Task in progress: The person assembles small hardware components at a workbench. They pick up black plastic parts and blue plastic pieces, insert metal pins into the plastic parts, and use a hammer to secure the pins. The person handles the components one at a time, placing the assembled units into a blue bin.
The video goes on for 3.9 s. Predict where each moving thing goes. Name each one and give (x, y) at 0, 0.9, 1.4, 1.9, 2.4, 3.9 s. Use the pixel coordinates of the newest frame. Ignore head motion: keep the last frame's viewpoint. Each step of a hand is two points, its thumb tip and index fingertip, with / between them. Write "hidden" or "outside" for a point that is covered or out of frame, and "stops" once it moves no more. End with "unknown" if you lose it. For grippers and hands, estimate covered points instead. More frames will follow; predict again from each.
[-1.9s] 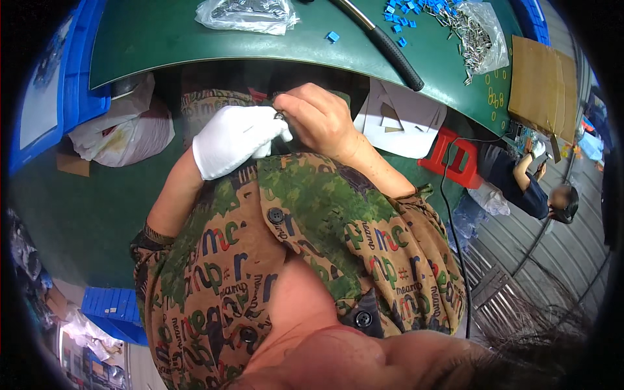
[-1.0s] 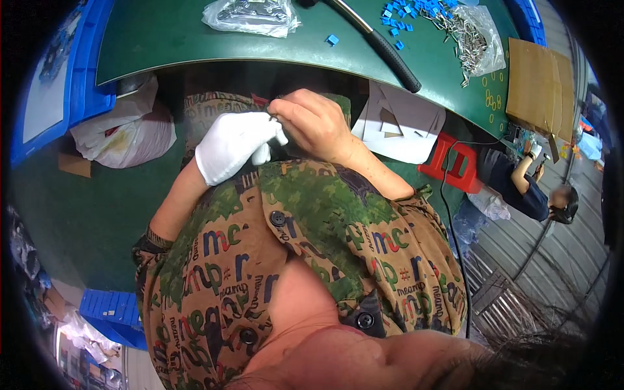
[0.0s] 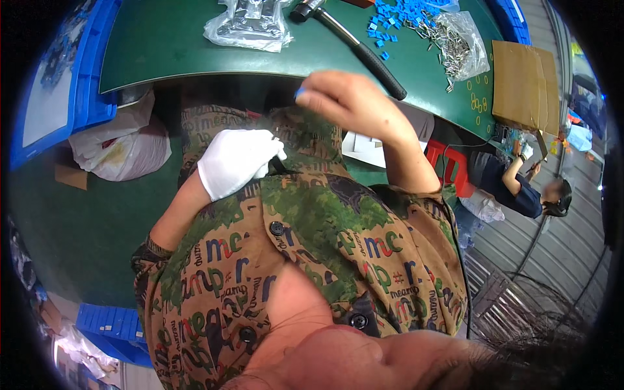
black X-shaped plastic bracket: (278, 164) (280, 171) (247, 144) (271, 111) (271, 119) (276, 114)
small blue plastic clip: (299, 94) (282, 148) (265, 158) (280, 141) (277, 151) hidden
small metal pin: hidden hidden hidden hidden (406, 72) (286, 107)
left hand: (276, 148)/(278, 161) (280, 163)/(279, 164) (233, 123)/(245, 133) (257, 99)/(270, 90) (260, 97)/(276, 97) (280, 119)/(279, 107)
right hand: (304, 102)/(310, 95) (288, 154)/(296, 148) (312, 109)/(314, 103) (422, 46)/(421, 41) (410, 84)/(414, 78) (286, 118)/(298, 111)

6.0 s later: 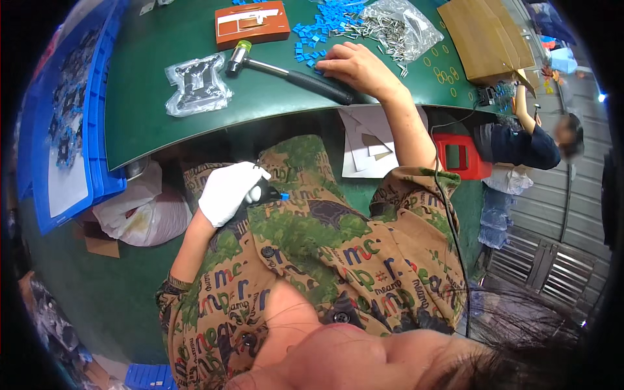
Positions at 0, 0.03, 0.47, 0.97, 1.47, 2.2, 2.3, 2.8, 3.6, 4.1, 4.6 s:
black X-shaped plastic bracket: (263, 192) (263, 192) (269, 193) (273, 196) (277, 201) (213, 35) (228, 22) (232, 7) (241, 2) (222, 2) outside
mallet with black grip: (290, 75) (290, 75) (290, 75) (290, 75) (290, 75) (271, 77) (282, 80) (314, 49) (293, 7) (327, 8) (320, 14)
small blue plastic clip: (319, 71) (319, 71) (305, 75) (267, 171) hidden hidden hidden hidden hidden hidden hidden
left hand: (256, 174)/(265, 181) (256, 174)/(266, 181) (264, 179)/(270, 181) (269, 182)/(266, 189) (274, 190)/(272, 193) (199, 31)/(221, 11) (210, 11)/outside (227, 3)/(234, 7) (244, 7)/(247, 8) (228, 8)/outside (230, 3)/(223, 4)
right hand: (333, 72)/(320, 66) (332, 72)/(318, 66) (309, 81)/(308, 75) (274, 173)/(275, 168) (275, 185)/(284, 180) (282, 87)/(287, 72) (289, 90)/(293, 77) (316, 76)/(323, 65) (300, 27)/(304, 2) (322, 34)/(333, 10) (313, 40)/(325, 16)

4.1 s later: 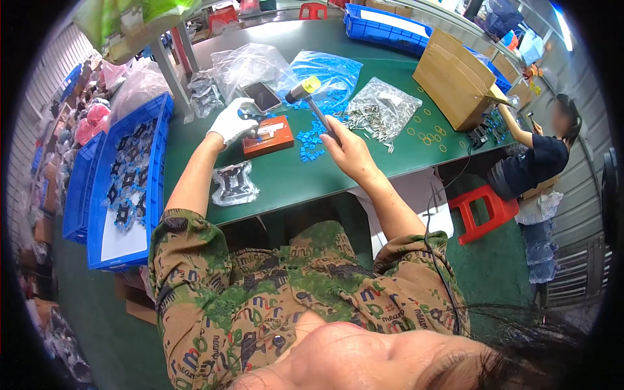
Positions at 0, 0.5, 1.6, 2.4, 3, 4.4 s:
black X-shaped plastic bracket: (251, 119) (259, 114) (265, 120) (182, 127) (186, 135) (186, 135)
mallet with black grip: (321, 117) (318, 122) (293, 114) (297, 177) (304, 180) (304, 180)
left hand: (256, 123)/(254, 108) (257, 119)/(252, 119) (261, 123)/(257, 116) (191, 125)/(172, 121) (242, 156)/(242, 138) (208, 135)/(206, 124)
right hand: (323, 138)/(326, 116) (319, 143)/(323, 122) (303, 129)/(302, 108) (300, 177)/(300, 168) (251, 169)/(254, 178) (230, 175)/(231, 168)

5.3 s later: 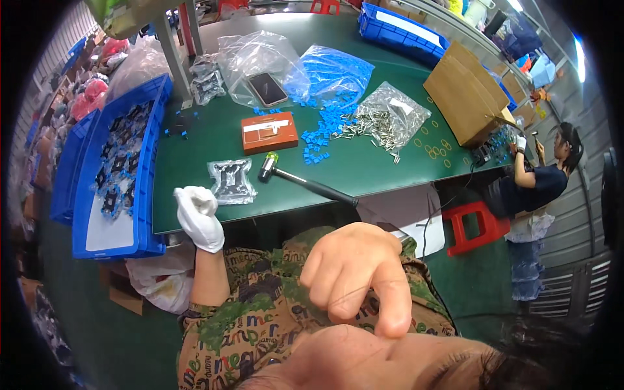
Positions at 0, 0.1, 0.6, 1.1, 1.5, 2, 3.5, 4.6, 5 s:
black X-shaped plastic bracket: (231, 180) (231, 180) (231, 180) (231, 180) (217, 176) (212, 158) (203, 174) (299, 227) (301, 228)
small clear plastic bag: (231, 182) (231, 182) (231, 182) (231, 182) (214, 170) (201, 149) hidden hidden hidden
left hand: (180, 190)/(203, 203) (211, 193)/(225, 201) (212, 191)/(204, 181) (209, 178)/(208, 177) (190, 169)/(196, 164) (202, 167)/(201, 153) (188, 172)/(196, 158) (290, 221)/(300, 216) (293, 225)/(298, 213)
right hand: (391, 336)/(384, 344) (386, 330)/(383, 334) (362, 291)/(330, 282) (291, 167)/(291, 162) (231, 163)/(232, 147) (221, 152)/(226, 150) (272, 87)/(272, 75) (364, 167)/(361, 163) (367, 164)/(366, 160)

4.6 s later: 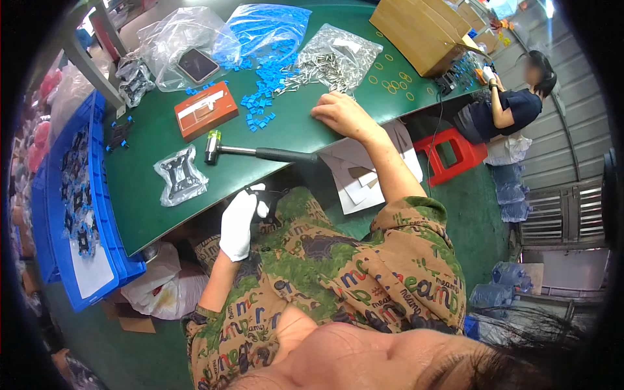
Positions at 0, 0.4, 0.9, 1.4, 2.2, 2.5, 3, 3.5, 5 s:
black X-shaped plastic bracket: (263, 202) (266, 202) (271, 211) (258, 211) (264, 229) (266, 232) (264, 231) (264, 233) (268, 246)
left hand: (252, 198)/(262, 188) (257, 201)/(259, 186) (259, 204)/(264, 196) (262, 206)/(263, 203) (260, 229)/(270, 229) (261, 230)/(270, 230) (260, 228)/(271, 230) (260, 226)/(271, 229) (264, 232)/(272, 236)
right hand: (320, 116)/(316, 113) (323, 112)/(321, 108) (289, 160)/(285, 158) (261, 203)/(256, 197) (262, 218)/(256, 215) (262, 219)/(257, 216) (263, 221)/(258, 216) (263, 219)/(259, 215) (275, 205)/(267, 197)

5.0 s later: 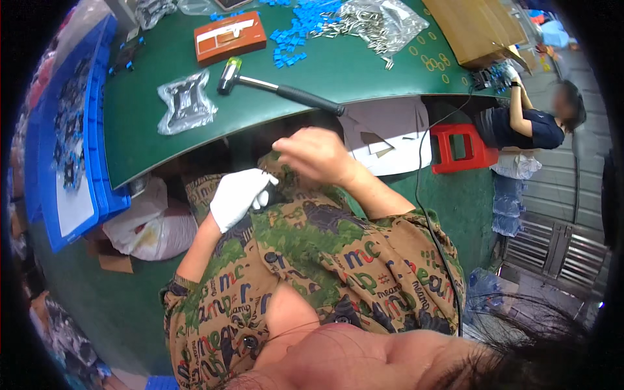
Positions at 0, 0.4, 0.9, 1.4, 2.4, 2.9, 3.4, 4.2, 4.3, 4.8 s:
black X-shaped plastic bracket: (267, 194) (274, 191) (277, 192) (278, 193) (282, 195) (284, 194) (284, 194) (278, 192) stops
small blue plastic clip: hidden (301, 57) (338, 90) (318, 131) (282, 169) (281, 164) (264, 163) (270, 161) stops
left hand: (266, 178)/(274, 185) (270, 177)/(278, 184) (269, 176)/(277, 183) (274, 179)/(280, 187) (280, 183)/(282, 190) (279, 184)/(281, 189) (279, 184)/(283, 190) (275, 178)/(279, 186) stops
right hand: (286, 151)/(280, 140) (308, 59)/(304, 52) (342, 102)/(337, 86) (322, 132)/(319, 127) (287, 169)/(294, 169) (287, 165)/(293, 165) (270, 164)/(270, 166) (275, 165)/(271, 164) stops

